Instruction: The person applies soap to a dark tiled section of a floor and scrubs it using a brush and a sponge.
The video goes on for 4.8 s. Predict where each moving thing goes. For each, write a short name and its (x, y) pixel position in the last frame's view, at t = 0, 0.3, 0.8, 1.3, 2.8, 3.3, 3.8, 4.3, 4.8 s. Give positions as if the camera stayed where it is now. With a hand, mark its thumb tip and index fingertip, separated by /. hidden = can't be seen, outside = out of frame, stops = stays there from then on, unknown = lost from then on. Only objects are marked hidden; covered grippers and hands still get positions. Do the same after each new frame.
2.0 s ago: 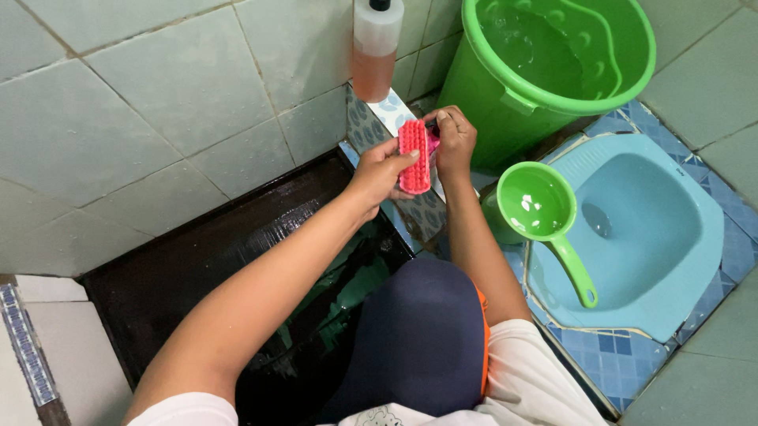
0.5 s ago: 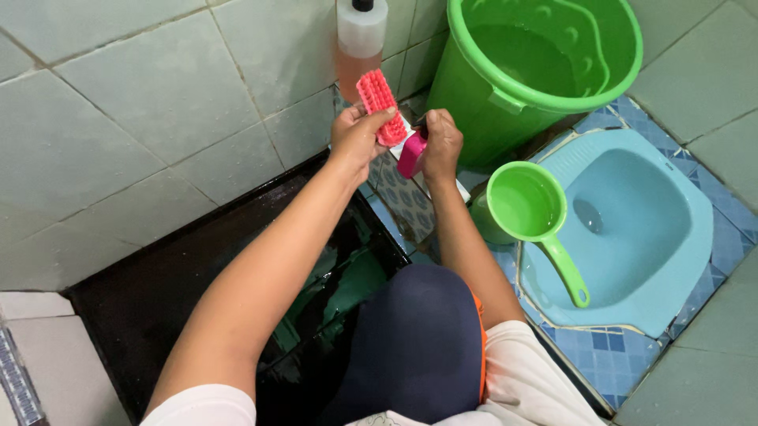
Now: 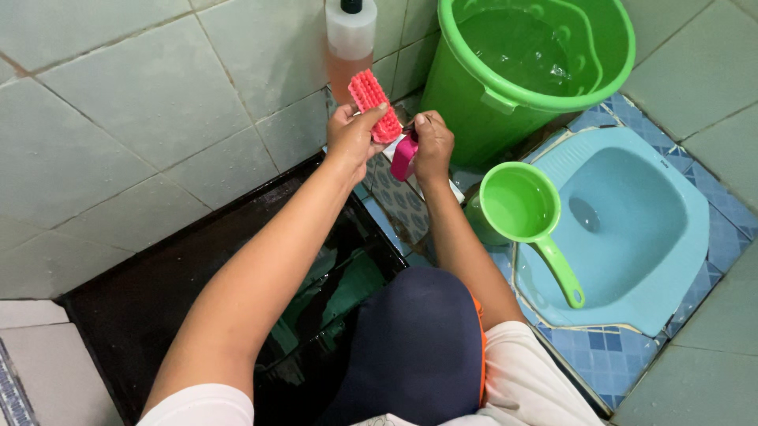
pink scrub brush: (374, 106) (378, 107) (379, 107) (379, 112) (386, 138) (386, 144) (389, 152) (388, 158) (326, 187)
small magenta soap bottle: (404, 156) (402, 155) (403, 154) (403, 155) (408, 143) (409, 142) (414, 140) (412, 138) (399, 118)
left hand: (383, 105)/(373, 103) (384, 106)/(375, 102) (384, 107)/(376, 101) (385, 111)/(378, 105) (390, 137)/(386, 128) (391, 144)/(387, 134) (395, 150)/(395, 144) (392, 155)/(391, 147) (328, 189)/(328, 173)
right hand: (420, 118)/(413, 131) (416, 117)/(408, 128) (416, 116)/(408, 127) (415, 116)/(408, 126) (415, 113)/(407, 125) (416, 113)/(408, 124) (420, 112)/(412, 123) (420, 109)/(412, 120) (417, 72)/(411, 92)

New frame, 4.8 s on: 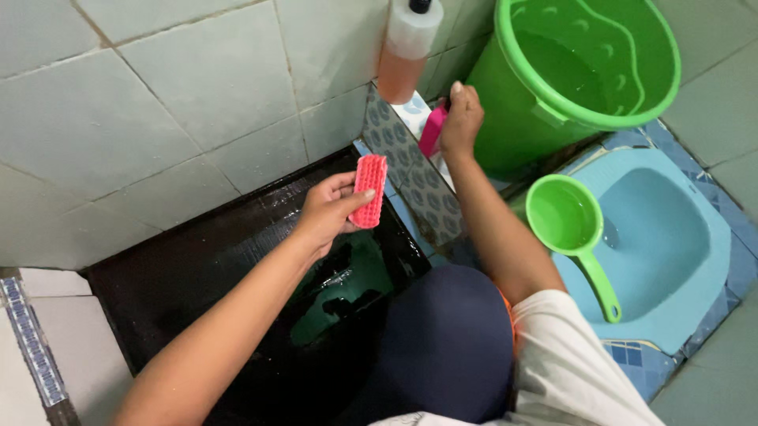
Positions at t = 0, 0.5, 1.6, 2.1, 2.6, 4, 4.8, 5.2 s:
pink scrub brush: (368, 191) (325, 228) (216, 299) (312, 264) (325, 250) (330, 239) (351, 264) (333, 241)
left hand: (372, 192)/(370, 178) (325, 232)/(323, 211) (199, 306)/(193, 280) (207, 319)/(213, 289) (247, 316)/(236, 271) (249, 336)/(238, 274) stops
right hand: (459, 85)/(452, 104) (461, 101)/(460, 92) (225, 286)/(216, 284) (303, 279)/(311, 262) (317, 269)/(323, 253) (321, 258)/(335, 234) (341, 274)/(349, 251) (329, 260)/(332, 236)

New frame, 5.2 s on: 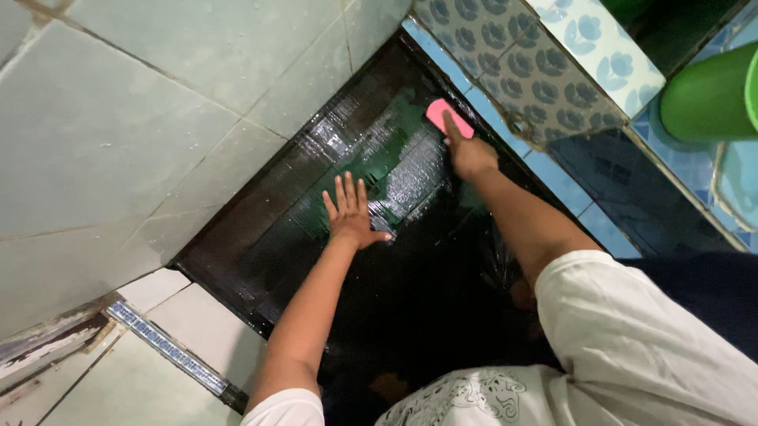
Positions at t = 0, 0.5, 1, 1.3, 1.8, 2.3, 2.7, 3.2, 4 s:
pink scrub brush: (449, 121) (428, 154) (421, 165) (455, 134) (441, 151) (432, 153) (386, 198) (411, 166) (409, 162)
left hand: (389, 239)/(356, 179) (387, 238)/(355, 177) (386, 238)/(355, 177) (383, 240)/(358, 178) (375, 242)/(357, 178) (367, 239)/(352, 180) (364, 236)/(347, 176) stops
right hand: (449, 144)/(446, 114) (430, 176)/(430, 145) (432, 187)/(421, 156) (466, 159)/(449, 127) (450, 171)/(430, 153) (422, 188)/(432, 148) (389, 221)/(385, 188) (409, 191)/(409, 167) (406, 185)/(408, 163)

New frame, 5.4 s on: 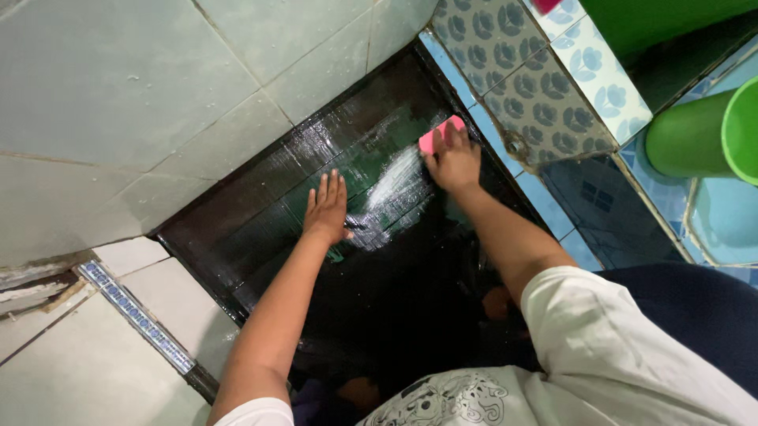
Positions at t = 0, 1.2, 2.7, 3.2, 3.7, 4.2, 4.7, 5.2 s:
pink scrub brush: (442, 135) (451, 152) (393, 206) (391, 209) (429, 175) (450, 142) (434, 149) (387, 186)
right hand: (424, 157)/(435, 134) (430, 174)/(438, 157) (395, 226)/(393, 205) (392, 227)/(389, 208) (415, 195)/(422, 180) (434, 163)/(440, 143) (421, 176)/(427, 155) (387, 209)/(386, 188)

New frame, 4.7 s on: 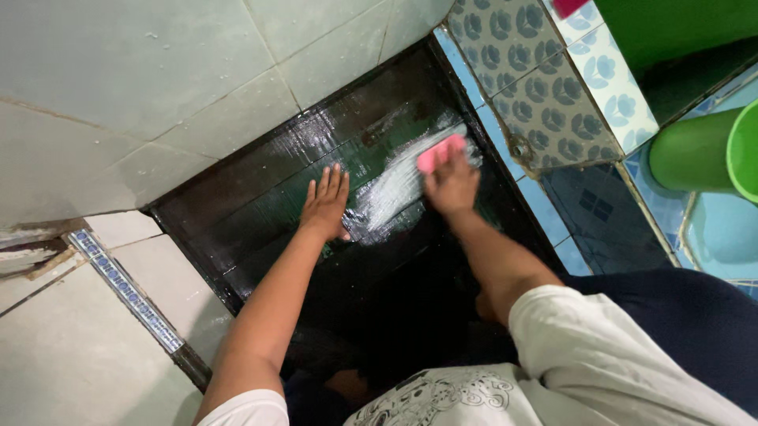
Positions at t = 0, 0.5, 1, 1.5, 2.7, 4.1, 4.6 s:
pink scrub brush: (441, 154) (391, 186) (385, 194) (410, 162) (426, 159) (411, 172) (439, 152)
right hand: (426, 180)/(433, 159) (388, 209)/(390, 187) (380, 215)/(381, 192) (397, 183)/(407, 161) (407, 175)/(414, 156) (395, 188)/(401, 169) (420, 168)/(430, 149)

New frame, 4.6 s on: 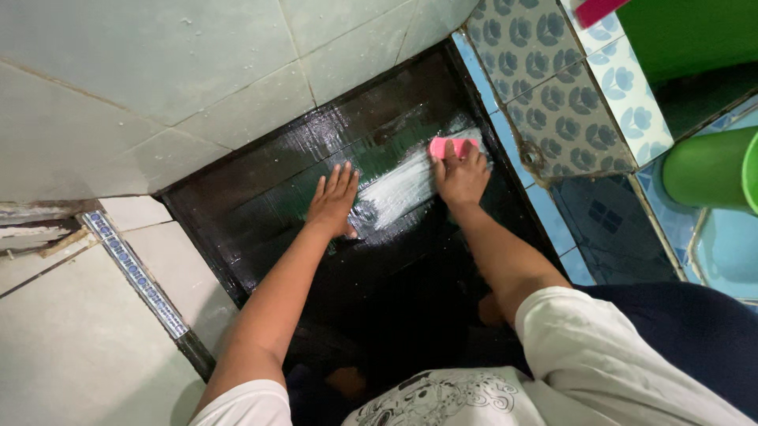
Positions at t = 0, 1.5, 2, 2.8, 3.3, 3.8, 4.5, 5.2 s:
pink scrub brush: (454, 148) (453, 146) (438, 157) (464, 139) (418, 173) (393, 198) (398, 200) (405, 203)
right hand: (434, 163)/(444, 145) (432, 164)/(440, 144) (422, 177)/(431, 157) (444, 158)/(455, 140) (417, 185)/(425, 176) (397, 211)/(395, 197) (403, 217)/(397, 205) (409, 215)/(404, 203)

